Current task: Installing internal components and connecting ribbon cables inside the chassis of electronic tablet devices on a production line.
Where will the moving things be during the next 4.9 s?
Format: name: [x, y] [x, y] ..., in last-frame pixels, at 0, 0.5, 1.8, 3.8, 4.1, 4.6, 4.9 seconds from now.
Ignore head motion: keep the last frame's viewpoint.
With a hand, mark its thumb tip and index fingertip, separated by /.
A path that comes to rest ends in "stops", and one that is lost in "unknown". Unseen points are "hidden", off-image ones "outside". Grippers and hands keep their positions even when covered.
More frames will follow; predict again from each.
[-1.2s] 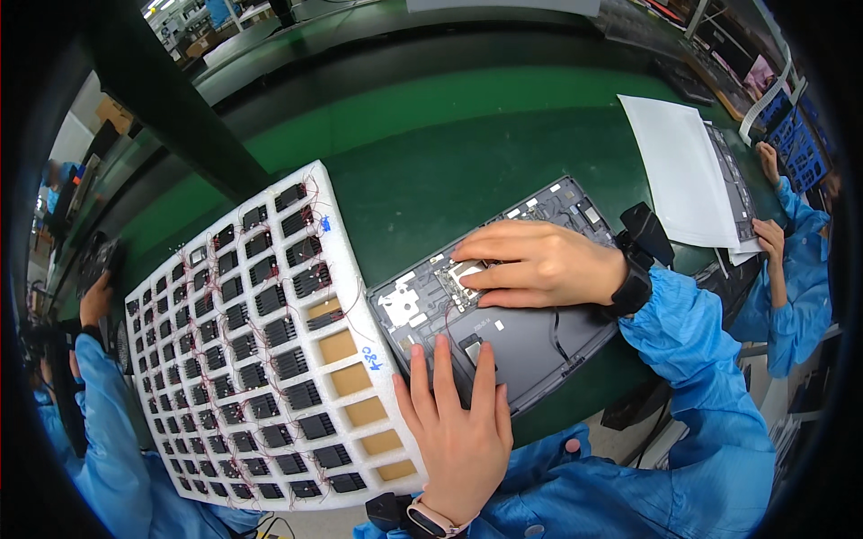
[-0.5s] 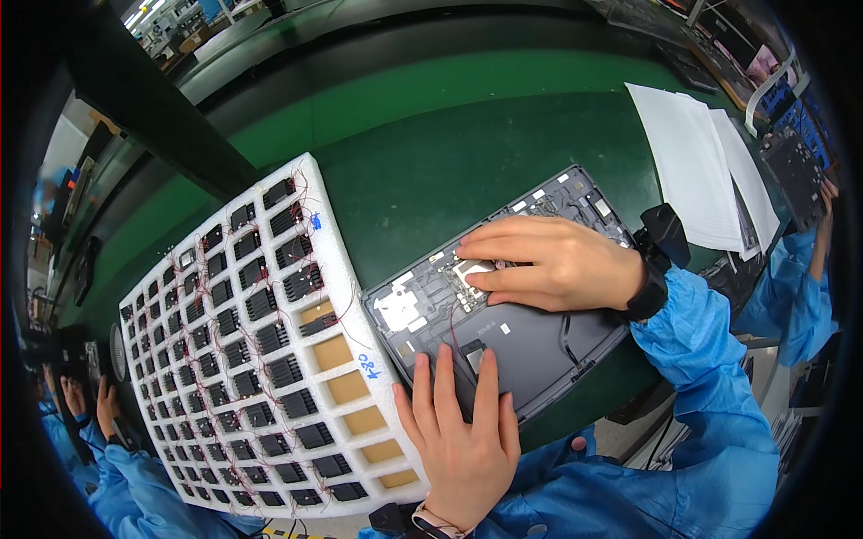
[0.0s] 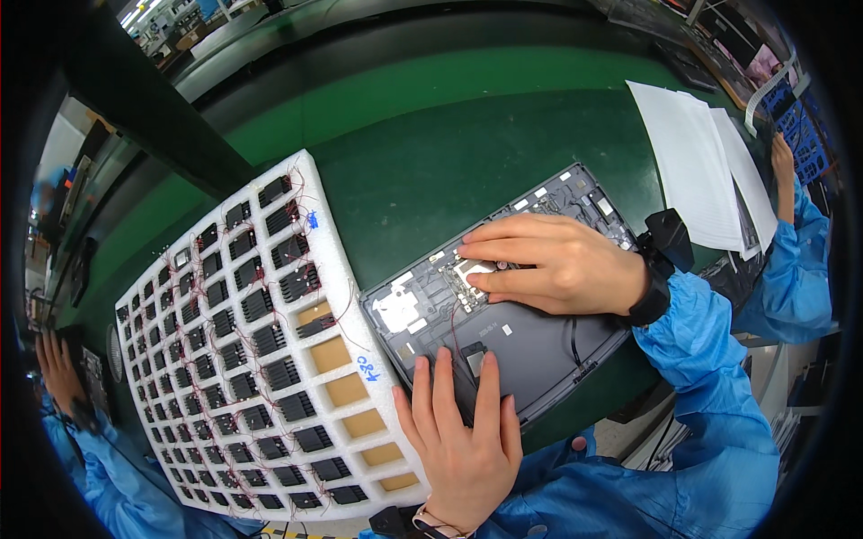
right hand: [497, 298]/[476, 276] [497, 297]/[476, 277] [578, 238]/[582, 222] [562, 223]/[544, 202] [556, 233]/[541, 212] [539, 274]/[524, 257] [537, 275]/[520, 253]

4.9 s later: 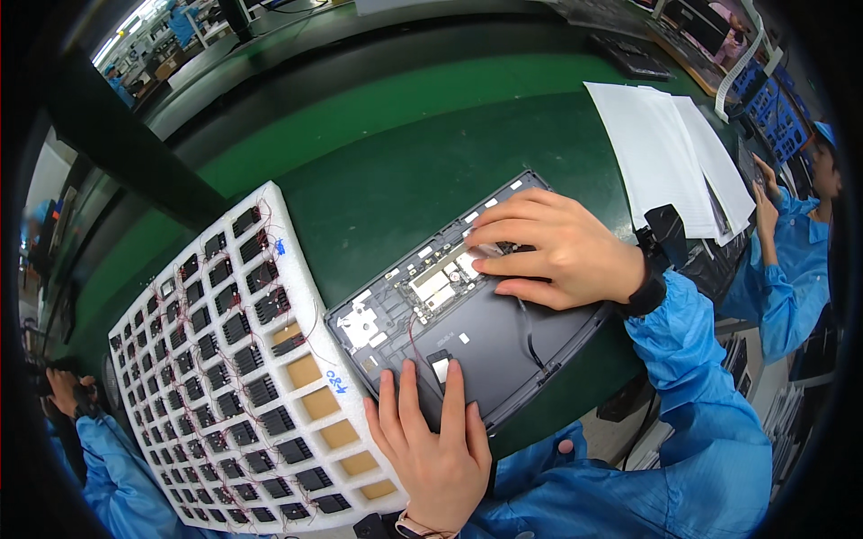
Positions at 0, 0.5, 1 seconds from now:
left hand: [471, 411]/[458, 371] [477, 413]/[463, 374] [527, 492]/[536, 473]
right hand: [503, 285]/[484, 264] [485, 302]/[484, 278] [480, 294]/[476, 277]

